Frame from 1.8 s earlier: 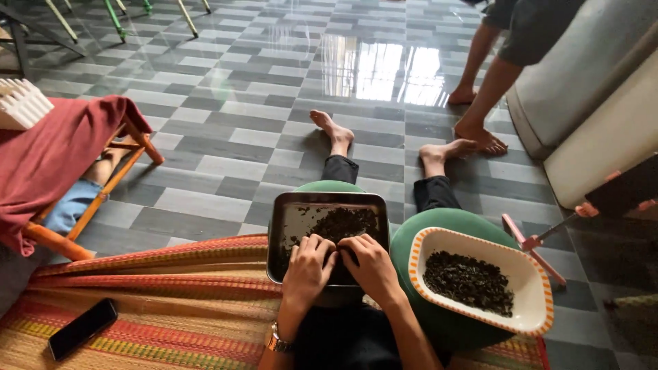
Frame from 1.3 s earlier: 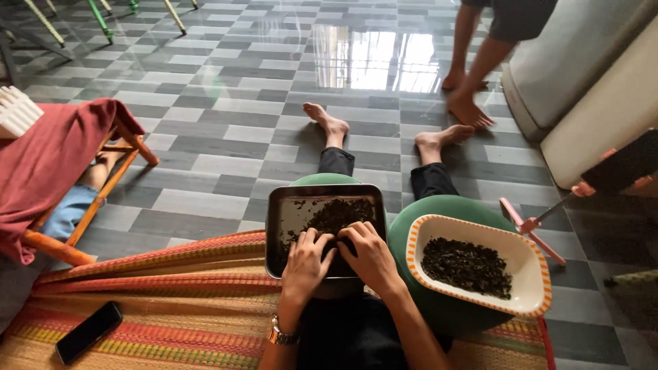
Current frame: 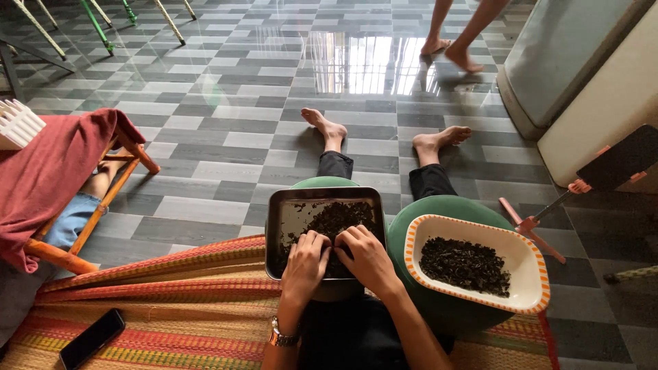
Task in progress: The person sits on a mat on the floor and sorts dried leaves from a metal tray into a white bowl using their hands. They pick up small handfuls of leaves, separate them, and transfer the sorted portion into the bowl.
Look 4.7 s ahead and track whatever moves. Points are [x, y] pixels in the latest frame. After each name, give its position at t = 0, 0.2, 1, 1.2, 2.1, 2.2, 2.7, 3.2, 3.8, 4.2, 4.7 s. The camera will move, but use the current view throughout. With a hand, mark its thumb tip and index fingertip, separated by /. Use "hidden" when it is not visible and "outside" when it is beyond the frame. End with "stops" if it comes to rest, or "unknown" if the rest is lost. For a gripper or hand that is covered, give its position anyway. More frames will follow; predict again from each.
left hand: [330, 249]/[328, 247] [329, 248]/[328, 247] [331, 251]/[329, 241] [331, 249]/[330, 244] [326, 259]/[327, 247] [324, 263]/[326, 254] [316, 246]/[320, 241] [327, 260]/[320, 249] stops
right hand: [337, 249]/[339, 247] [337, 246]/[339, 246] [339, 250]/[340, 247] [337, 247]/[339, 238] [338, 253]/[337, 250] [337, 254]/[332, 249] [328, 254]/[332, 249] [338, 263]/[337, 251] [341, 256]/[339, 250] stops

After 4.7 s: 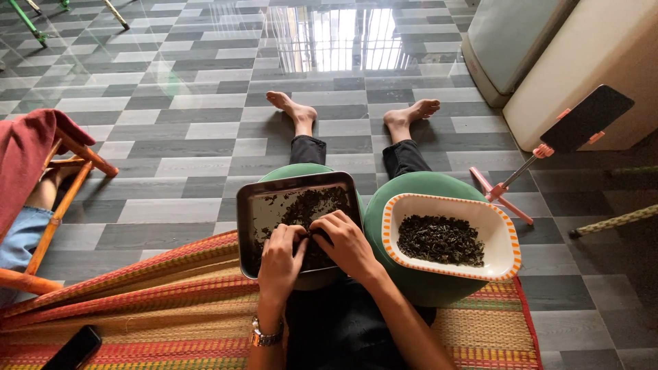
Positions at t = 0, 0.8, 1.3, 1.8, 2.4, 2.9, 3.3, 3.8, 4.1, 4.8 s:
left hand: [306, 242]/[302, 230] [307, 242]/[302, 236] [309, 254]/[310, 242] [320, 275]/[312, 255] [303, 277]/[296, 253] [306, 260]/[307, 229] [305, 253]/[306, 225] [308, 251]/[304, 228] [309, 251]/[305, 230] [297, 242]/[301, 228]
right hand: [317, 238]/[313, 227] [314, 240]/[314, 231] [313, 242]/[314, 241] [332, 268]/[329, 247] [324, 269]/[316, 242] [317, 255]/[311, 234] [317, 247]/[308, 235] [318, 238]/[308, 235] stops

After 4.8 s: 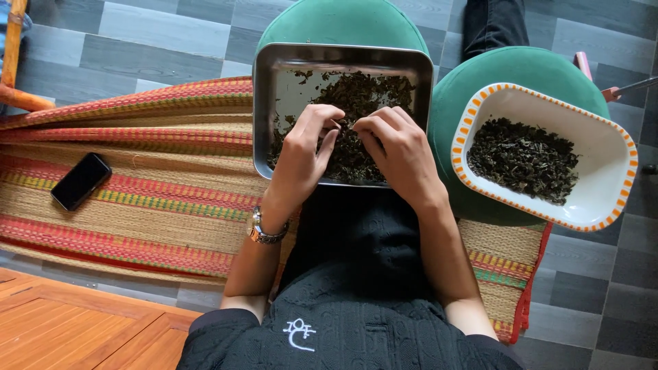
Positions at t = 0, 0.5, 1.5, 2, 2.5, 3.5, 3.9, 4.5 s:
left hand: [334, 129]/[345, 110] [347, 134]/[341, 127] [346, 132]/[343, 123] [348, 132]/[347, 122] [359, 137]/[347, 124] [350, 133]/[348, 126] [348, 131]/[348, 123] [350, 132]/[345, 128]
right hand: [361, 128]/[356, 127] [355, 132]/[352, 121] [356, 135]/[358, 128] [358, 132]/[359, 126] [374, 139]/[378, 133] [380, 144]/[383, 127] [359, 132]/[362, 123] [360, 131]/[361, 125]

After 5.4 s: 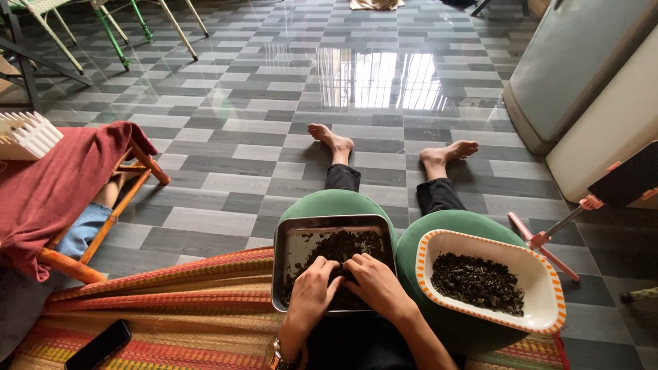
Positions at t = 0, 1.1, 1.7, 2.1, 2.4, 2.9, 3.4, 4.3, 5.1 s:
left hand: [340, 278]/[335, 264] [339, 279]/[337, 272] [341, 290]/[337, 277] [343, 292]/[344, 273] [341, 293]/[341, 271] [341, 292]/[342, 279] [342, 294]/[343, 284] [342, 291]/[342, 289] [346, 296]/[340, 282]
right hand: [346, 283]/[349, 271] [345, 280]/[341, 271] [354, 293]/[356, 278] [349, 297]/[346, 280] [347, 290]/[345, 277] [346, 296]/[347, 283] [347, 288]/[351, 286] [347, 285]/[348, 283] [349, 280]/[350, 280]

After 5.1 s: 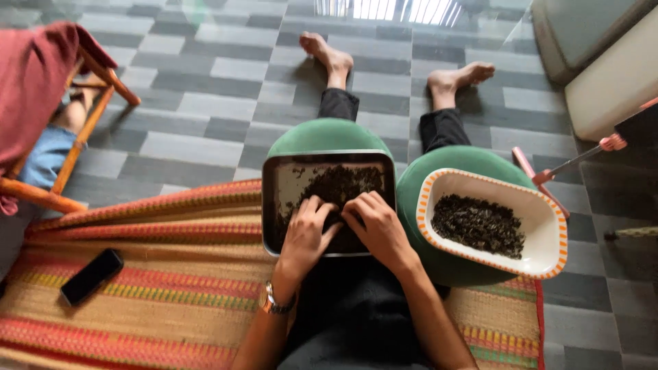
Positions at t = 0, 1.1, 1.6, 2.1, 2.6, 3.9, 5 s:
small handful of dried leaves: hidden [351, 217] [362, 213] [473, 215] hidden hidden hidden
left hand: [340, 226]/[335, 212] [330, 218]/[331, 212] [326, 212]/[327, 204] [329, 221]/[326, 209] [324, 210]/[327, 206] [350, 214]/[345, 213] [453, 225]/[443, 220]
right hand: [346, 212]/[347, 212] [355, 216]/[353, 215] [367, 212]/[366, 213] [471, 217]/[479, 213] [336, 232]/[332, 218] [365, 217]/[364, 212] [486, 218]/[483, 211]

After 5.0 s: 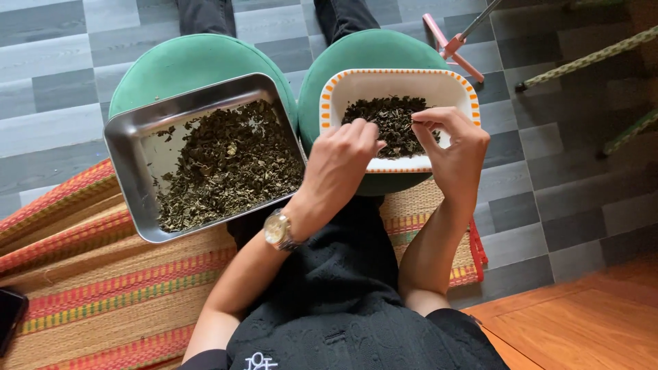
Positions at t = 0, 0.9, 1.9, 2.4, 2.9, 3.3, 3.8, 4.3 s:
small handful of dried leaves: hidden hidden [222, 169] [207, 170] [205, 168] [210, 165] stops
left hand: [380, 139]/[368, 137] [184, 205]/[175, 202] [234, 189]/[210, 141] [228, 180]/[207, 147] [223, 181]/[203, 149] [221, 177]/[205, 151] [217, 169]/[204, 151] [215, 172]/[208, 155]
right hand: [415, 121]/[411, 114] [353, 148]/[373, 142] [238, 176]/[220, 159] [224, 169]/[203, 156] [221, 165]/[208, 154] [220, 164]/[212, 157] stops

